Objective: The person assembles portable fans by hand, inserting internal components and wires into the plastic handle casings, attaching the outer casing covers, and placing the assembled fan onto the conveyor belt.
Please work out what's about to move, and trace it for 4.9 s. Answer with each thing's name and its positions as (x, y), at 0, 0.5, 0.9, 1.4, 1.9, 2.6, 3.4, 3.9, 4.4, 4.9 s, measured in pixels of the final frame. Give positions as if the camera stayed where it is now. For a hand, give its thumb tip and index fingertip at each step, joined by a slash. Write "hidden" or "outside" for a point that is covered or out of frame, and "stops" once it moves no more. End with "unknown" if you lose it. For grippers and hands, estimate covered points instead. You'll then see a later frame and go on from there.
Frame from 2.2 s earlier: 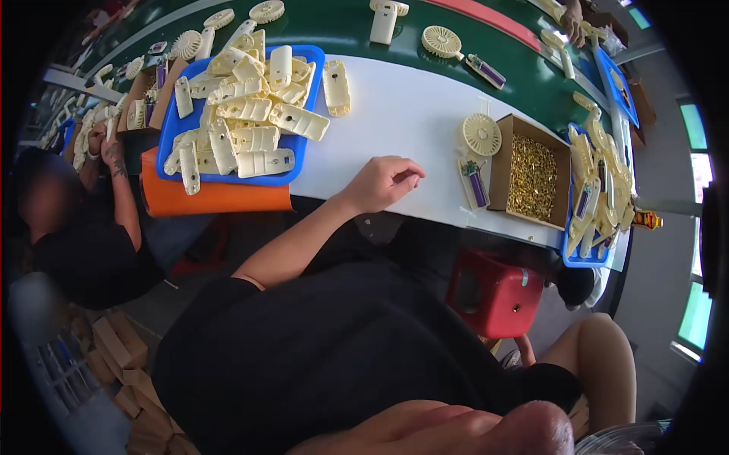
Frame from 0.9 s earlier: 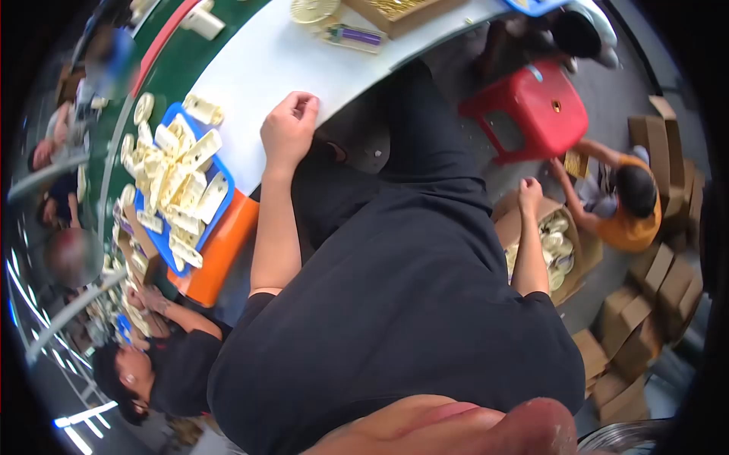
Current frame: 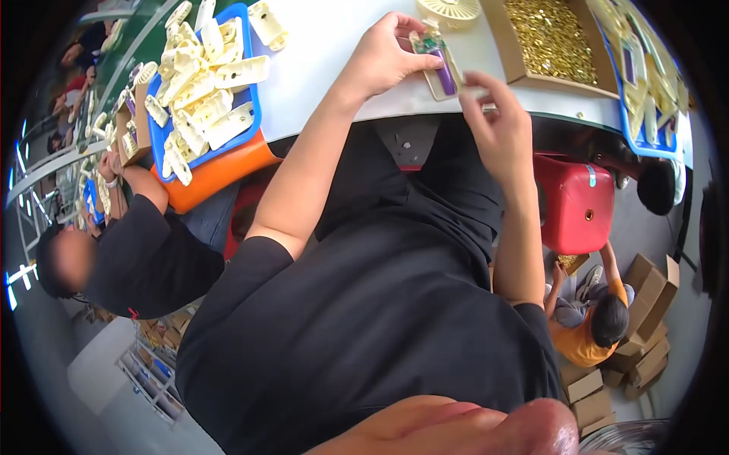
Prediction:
cream portable fan with open handle and purple battery: (435, 45) (419, 44) (411, 44) (402, 44) (399, 48) (399, 49) (406, 63) (393, 59) (386, 46) (392, 47)
left hand: (443, 62)/(422, 32) (411, 52)/(413, 35) (398, 50)/(415, 42) (393, 49)/(411, 43) (394, 54)/(406, 43) (395, 57)/(401, 41) (404, 67)/(403, 52) (392, 59)/(398, 54) (385, 48)/(394, 46) (392, 54)/(399, 48)
right hand: (464, 96)/(472, 80) (436, 46)/(433, 39) (455, 44)/(443, 37) (451, 44)/(432, 37) (440, 39)/(430, 44) (427, 58)/(420, 59) (429, 59)/(426, 71) (433, 58)/(413, 69) (426, 61)/(410, 55) (431, 49)/(413, 47)

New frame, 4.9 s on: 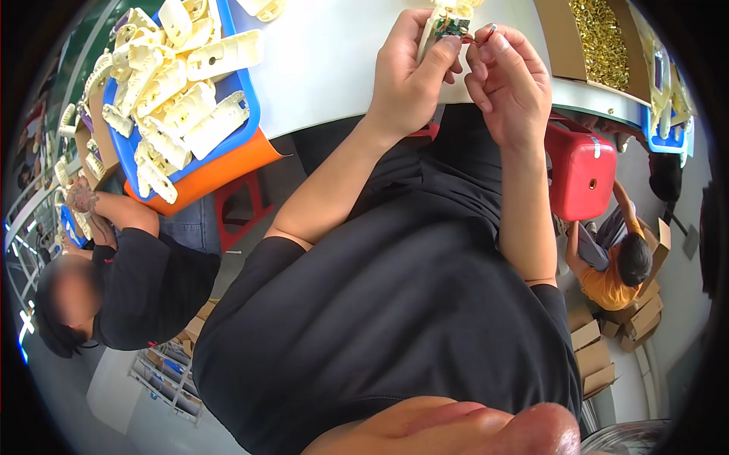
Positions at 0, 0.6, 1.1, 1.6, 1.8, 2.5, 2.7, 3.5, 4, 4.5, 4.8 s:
cream portable fan with open handle and purple battery: (449, 25) (449, 27) (460, 41) (462, 46) (462, 50) (461, 45) (462, 48) (461, 39) (466, 43) (438, 47) (421, 45)
left hand: (456, 37)/(457, 27) (453, 40)/(454, 28) (465, 52)/(462, 33) (468, 55)/(468, 36) (471, 55)/(468, 35) (469, 51)/(465, 33) (468, 52)/(465, 33) (461, 54)/(465, 40) (461, 59)/(464, 48) (424, 80)/(452, 63) (429, 78)/(410, 50)
right hand: (506, 41)/(482, 33) (488, 40)/(471, 45) (492, 48)/(479, 56) (496, 49)/(481, 61) (494, 51)/(494, 67) (494, 48)/(488, 61) (493, 47)/(487, 61) (497, 48)/(476, 58) (491, 51)/(479, 61) (466, 18)/(424, 32) (464, 39)/(428, 39)

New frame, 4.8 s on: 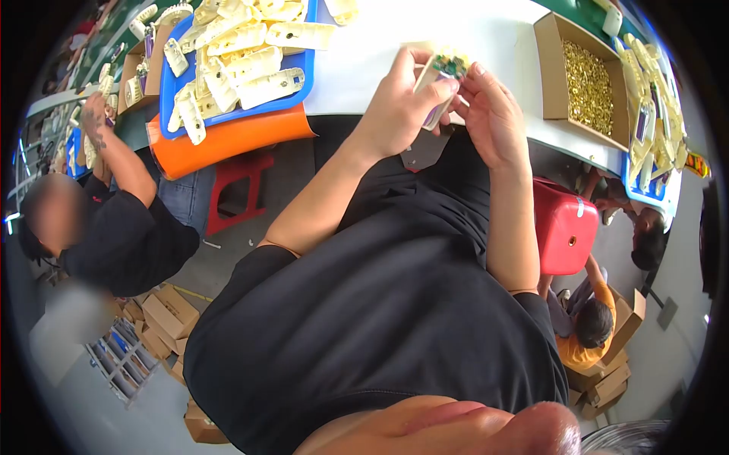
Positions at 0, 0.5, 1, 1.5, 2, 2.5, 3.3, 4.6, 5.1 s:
cream portable fan with open handle and purple battery: (450, 64) (489, 68) (520, 69) (509, 69) (493, 74) (473, 72) (456, 77) (463, 85) (461, 87)
left hand: (452, 80)/(441, 67) (480, 93)/(444, 49) (467, 75)/(463, 66) (466, 65)/(473, 59) (478, 48)/(493, 60) (468, 80)/(477, 69) (445, 72)/(463, 82) (448, 84)/(464, 96) (446, 91)/(459, 96)
right hand: (478, 66)/(455, 63) (517, 77)/(500, 65) (552, 82)/(537, 65) (539, 78)/(526, 61) (510, 71)/(495, 67) (515, 49)/(477, 62) (494, 26)/(477, 10) (492, 52)/(497, 11) (499, 55)/(506, 22)

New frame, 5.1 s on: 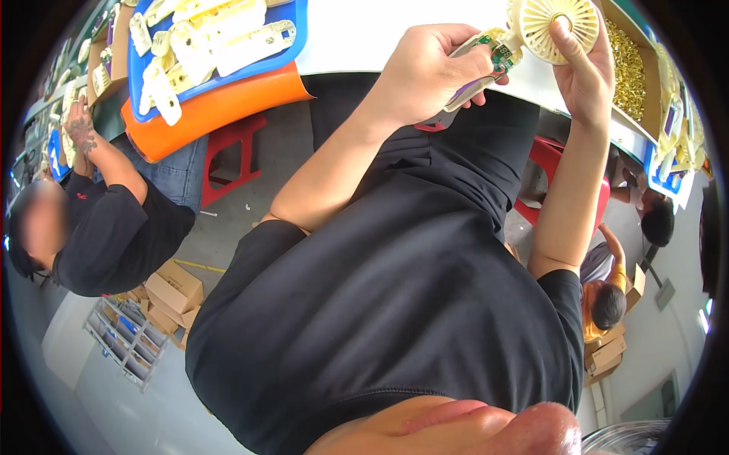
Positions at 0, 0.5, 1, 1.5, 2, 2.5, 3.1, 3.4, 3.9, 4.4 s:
cream portable fan with open handle and purple battery: (506, 51) (506, 52) (508, 58) (519, 63) (517, 63) (516, 60) (516, 61) (514, 65) (511, 69) (499, 77)
left hand: (490, 55)/(502, 61) (490, 57)/(503, 56) (499, 73)/(508, 70) (492, 51)/(509, 67) (496, 63)/(510, 71) (500, 67)/(511, 70) (500, 72)/(506, 72) (500, 76)/(505, 65) (499, 77)/(500, 69) (497, 88)/(497, 77)
right hand: (559, 24)/outside (541, 38)/outside (542, 46)/outside (553, 48)/outside (582, 43)/(574, 5) (556, 47)/outside (547, 48)/(573, 7) (548, 54)/(562, 9) (541, 47)/(543, 4) (524, 48)/(507, 12)

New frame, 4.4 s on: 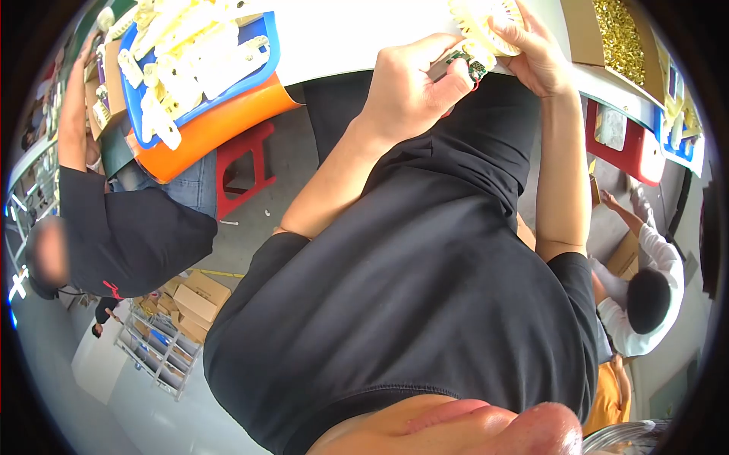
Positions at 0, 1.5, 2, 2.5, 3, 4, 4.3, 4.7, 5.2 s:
cream portable fan with open handle and purple battery: (475, 55) outside outside outside outside outside outside outside outside
left hand: (471, 67)/(473, 55) outside outside outside outside outside outside outside outside
right hand: (494, 19)/outside (562, 44)/(551, 21) unknown

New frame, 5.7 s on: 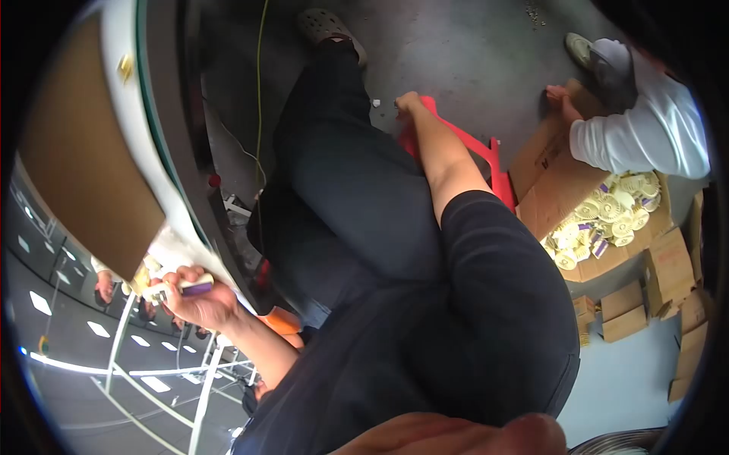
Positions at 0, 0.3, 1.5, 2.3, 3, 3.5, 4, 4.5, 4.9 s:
cream portable fan with open handle and purple battery: (169, 284) (169, 282) (172, 273) hidden hidden hidden hidden (147, 261) (157, 276)
left hand: (169, 287)/(159, 277) (160, 265)/(160, 254) (159, 261)/(159, 263) (161, 238)/(165, 239) (149, 237)/(155, 237) (145, 235)/(152, 235) (141, 243)/(148, 238) (148, 252)/(145, 251) (168, 276)/(166, 271)
right hand: (397, 106)/(399, 107) (388, 111)/(390, 112) (453, 170)/(451, 173) (446, 142)/(451, 149) (464, 143)/(463, 144) (463, 135)/(458, 144) (444, 154)/(444, 165) (608, 48)/(613, 112) unknown

